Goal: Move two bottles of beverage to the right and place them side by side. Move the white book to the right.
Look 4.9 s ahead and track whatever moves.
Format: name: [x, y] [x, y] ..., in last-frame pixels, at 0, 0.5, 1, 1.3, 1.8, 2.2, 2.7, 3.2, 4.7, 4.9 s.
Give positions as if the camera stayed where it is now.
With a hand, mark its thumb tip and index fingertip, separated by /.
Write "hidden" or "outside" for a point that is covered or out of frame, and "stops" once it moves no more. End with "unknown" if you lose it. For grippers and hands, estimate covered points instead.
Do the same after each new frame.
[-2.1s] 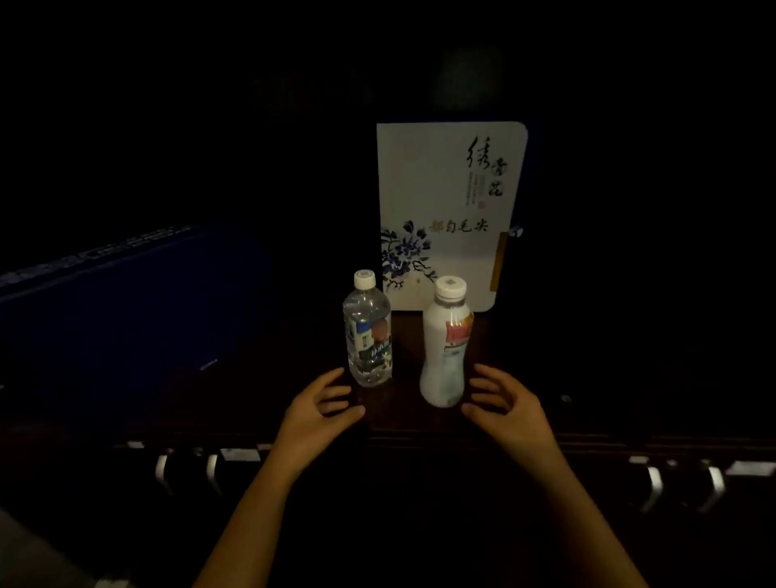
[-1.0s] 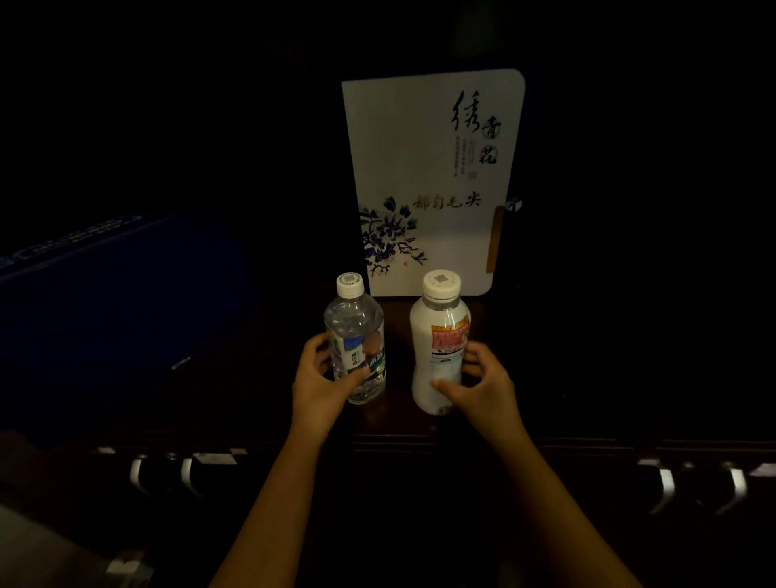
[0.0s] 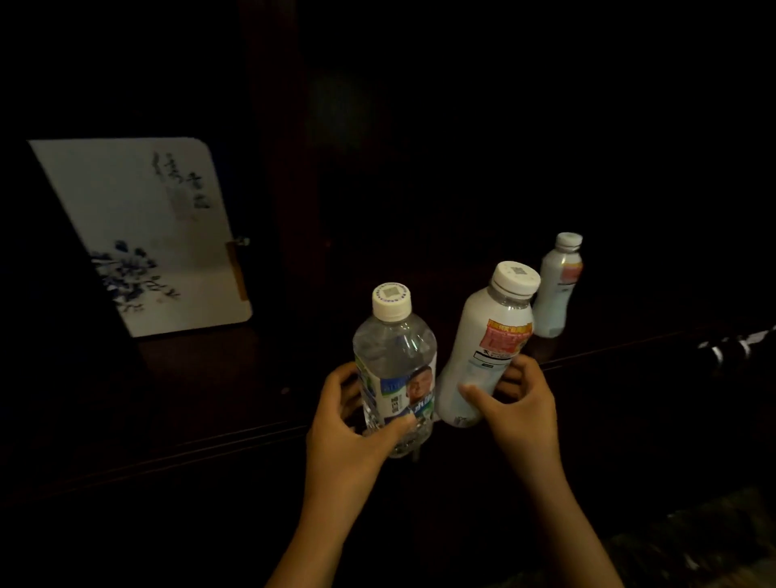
clear plastic bottle with blue label: [395, 373] [465, 307] [448, 318] [448, 314] [442, 314] [442, 313] [449, 317] stops
white drink bottle: [487, 346] [542, 285] [520, 292] [521, 293] [513, 295] [511, 295] [511, 298] [511, 298] hidden hidden
white book-shaped box with blue flowers: [152, 238] [152, 238] [152, 238] [152, 238] [152, 238] [152, 238] [152, 238] [152, 238] [168, 237] [168, 236]
left hand: [427, 415]/[384, 361] [485, 326]/[445, 301] [467, 334]/[432, 313] [467, 330]/[433, 309] [464, 326]/[431, 305] [467, 326]/[425, 301] [423, 377]/[389, 338] [180, 412]/[170, 357] [112, 220]/[91, 209] [112, 226]/[95, 215]
right hand: [469, 381]/[500, 349] [524, 311]/[543, 292] [506, 317]/[525, 297] [508, 317]/[526, 298] [503, 319]/[520, 299] [501, 323]/[519, 298] [454, 366]/[474, 332] [262, 381]/[284, 333] [222, 216]/[251, 197] [223, 218]/[259, 197]

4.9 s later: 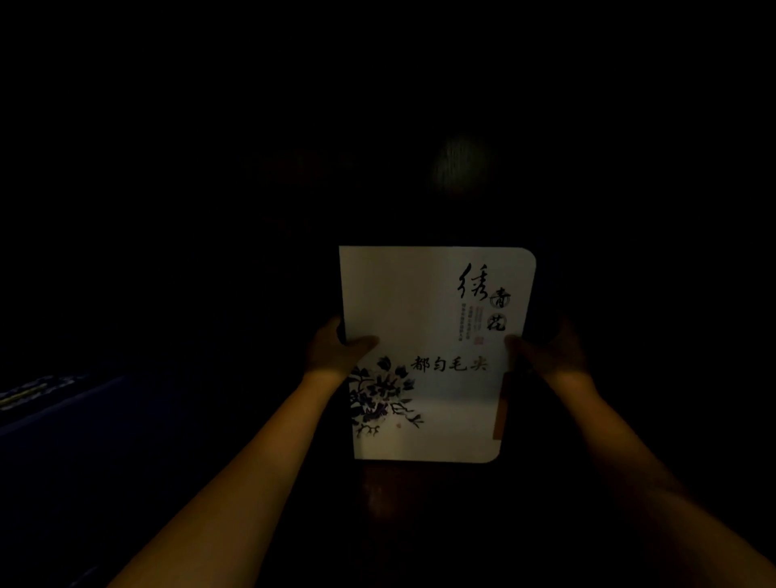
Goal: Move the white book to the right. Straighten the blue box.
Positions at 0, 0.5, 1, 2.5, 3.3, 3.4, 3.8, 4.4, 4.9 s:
white book-shaped box with blue flowers: [436, 355] [439, 363] [439, 415] [469, 527] [477, 540] [483, 545] [317, 562] stops
dark blue gift box: [79, 473] [79, 473] [79, 473] [79, 473] [79, 473] [79, 473] [79, 473] [79, 473] [55, 492]
left hand: [378, 337]/[354, 316] [373, 352]/[355, 326] [346, 395]/[325, 356] [328, 519]/[302, 443] [313, 541]/[269, 448] [289, 545]/[245, 442] outside outside outside
right hand: [507, 339]/[547, 311] [514, 348]/[563, 322] [540, 399]/[568, 363] [609, 511]/[654, 448] [607, 524]/[683, 452] [614, 521]/[707, 450] outside outside outside

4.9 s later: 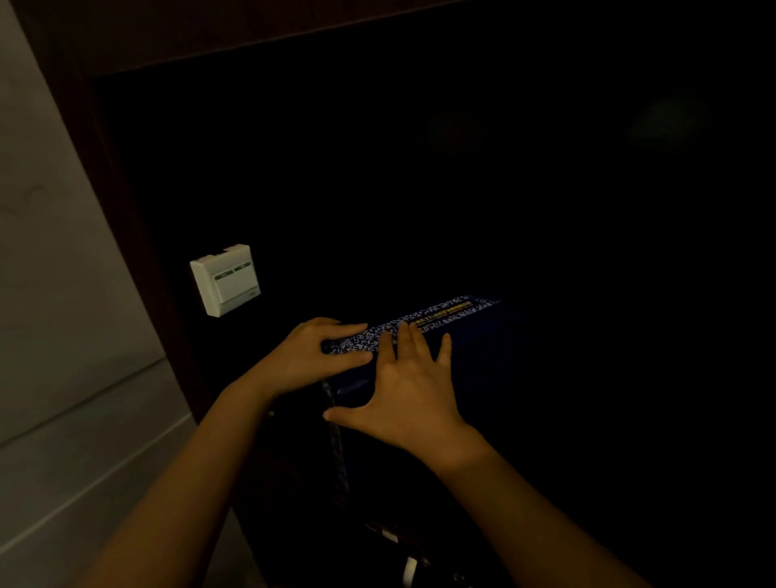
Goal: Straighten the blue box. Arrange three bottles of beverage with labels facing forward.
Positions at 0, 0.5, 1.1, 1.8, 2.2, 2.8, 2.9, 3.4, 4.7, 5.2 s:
dark blue gift box: [418, 388] [431, 397] [520, 432] [475, 430] [474, 432] [485, 437] [490, 437] [495, 440] [442, 384] [442, 384]
left hand: [366, 356]/[368, 321] [392, 382]/[396, 338] [461, 406]/[529, 322] [514, 453]/[518, 373] [427, 400]/[419, 308] [442, 408]/[420, 329] [447, 415]/[422, 334] [452, 411]/[431, 332] unknown
right hand: [327, 409]/[386, 320] [394, 432]/[412, 332] [464, 436]/[541, 360] [630, 477]/[581, 378] [603, 466]/[611, 379] [647, 464]/[639, 379] [653, 465]/[649, 380] [652, 466]/[658, 385] unknown

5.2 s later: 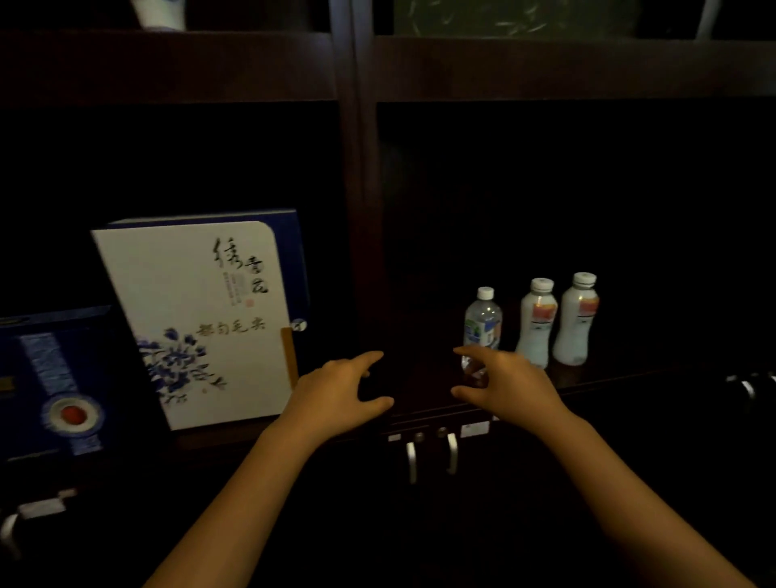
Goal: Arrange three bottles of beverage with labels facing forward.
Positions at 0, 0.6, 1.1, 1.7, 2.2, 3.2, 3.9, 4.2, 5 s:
white drink bottle: [536, 325] [536, 325] [536, 325] [528, 325] [524, 327] [521, 328] stops
left hand: [402, 393]/[391, 338] [482, 321]/[468, 287] [493, 292]/[487, 268] [494, 295]/[484, 291] [491, 298]/[487, 291] [493, 303]/[494, 290] [476, 298]/[463, 279] [447, 351]/[430, 335] [449, 369]/[430, 354]
right hand: [454, 385]/[456, 339] [552, 318]/[555, 290] [539, 281]/[538, 261] [532, 289]/[516, 272] [525, 292]/[510, 269] [527, 296]/[510, 272] [542, 277]/[529, 255] [571, 275]/[566, 264] [569, 290]/[563, 264]

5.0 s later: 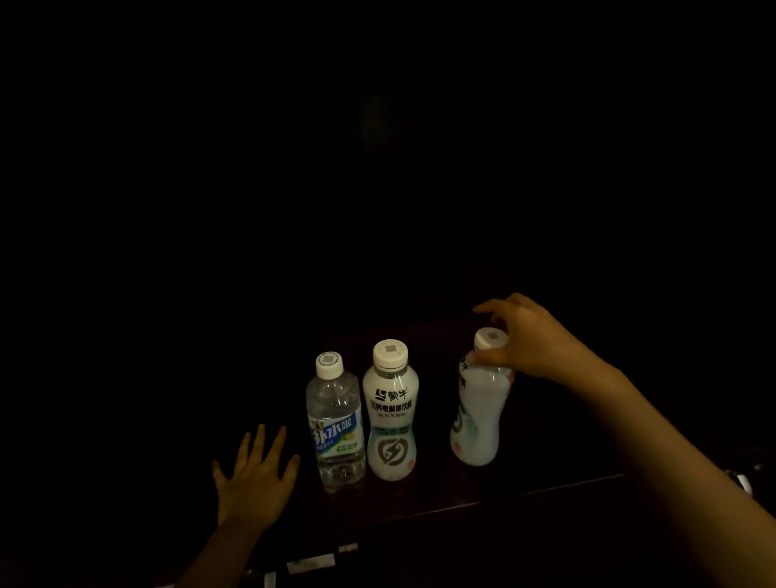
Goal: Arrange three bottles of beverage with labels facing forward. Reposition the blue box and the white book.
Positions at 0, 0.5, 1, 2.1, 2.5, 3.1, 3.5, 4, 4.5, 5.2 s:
white drink bottle: [483, 398] [482, 400] [478, 401] [442, 402] [444, 405] [443, 407] [440, 410] [440, 410] [440, 410] hidden
left hand: [295, 452]/[277, 421] [294, 453]/[278, 421] [294, 452]/[278, 421] [295, 453]/[279, 422] [296, 454]/[278, 422] [313, 429]/[291, 397] [262, 392]/[237, 347] outside unknown
right hand: [471, 355]/[471, 304] [482, 361]/[478, 322] [488, 362]/[473, 314] [437, 445]/[442, 402] [441, 450]/[443, 405] [453, 442]/[445, 387] [479, 403]/[483, 316] outside/[220, 506] outside outside

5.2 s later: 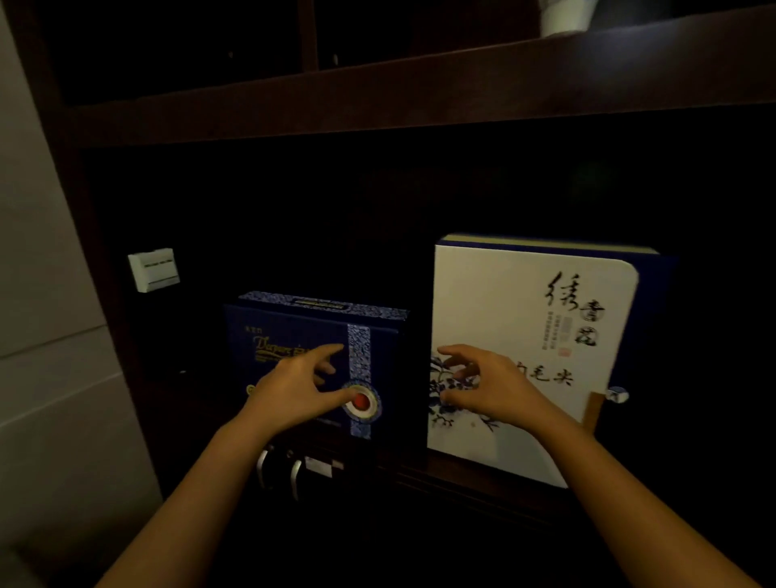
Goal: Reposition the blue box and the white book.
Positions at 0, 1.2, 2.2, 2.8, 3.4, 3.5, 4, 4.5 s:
white book-shaped box with blue flowers: [536, 361] [536, 361] [536, 361] [536, 361] [528, 356] [526, 357] [515, 356] [499, 356]
left hand: [351, 386]/[337, 336] [250, 329]/[250, 294] [260, 331]/[261, 295] [394, 281]/[389, 244] [451, 289]/[442, 251] [450, 290]/[442, 252] [438, 289]/[430, 251] [426, 290]/[417, 251]
right hand: [436, 390]/[434, 342] [380, 344]/[392, 315] [389, 346]/[401, 319] [611, 343]/[681, 322] [624, 332]/[662, 304] [622, 331]/[655, 305] [609, 331]/[642, 304] [593, 330]/[622, 304]

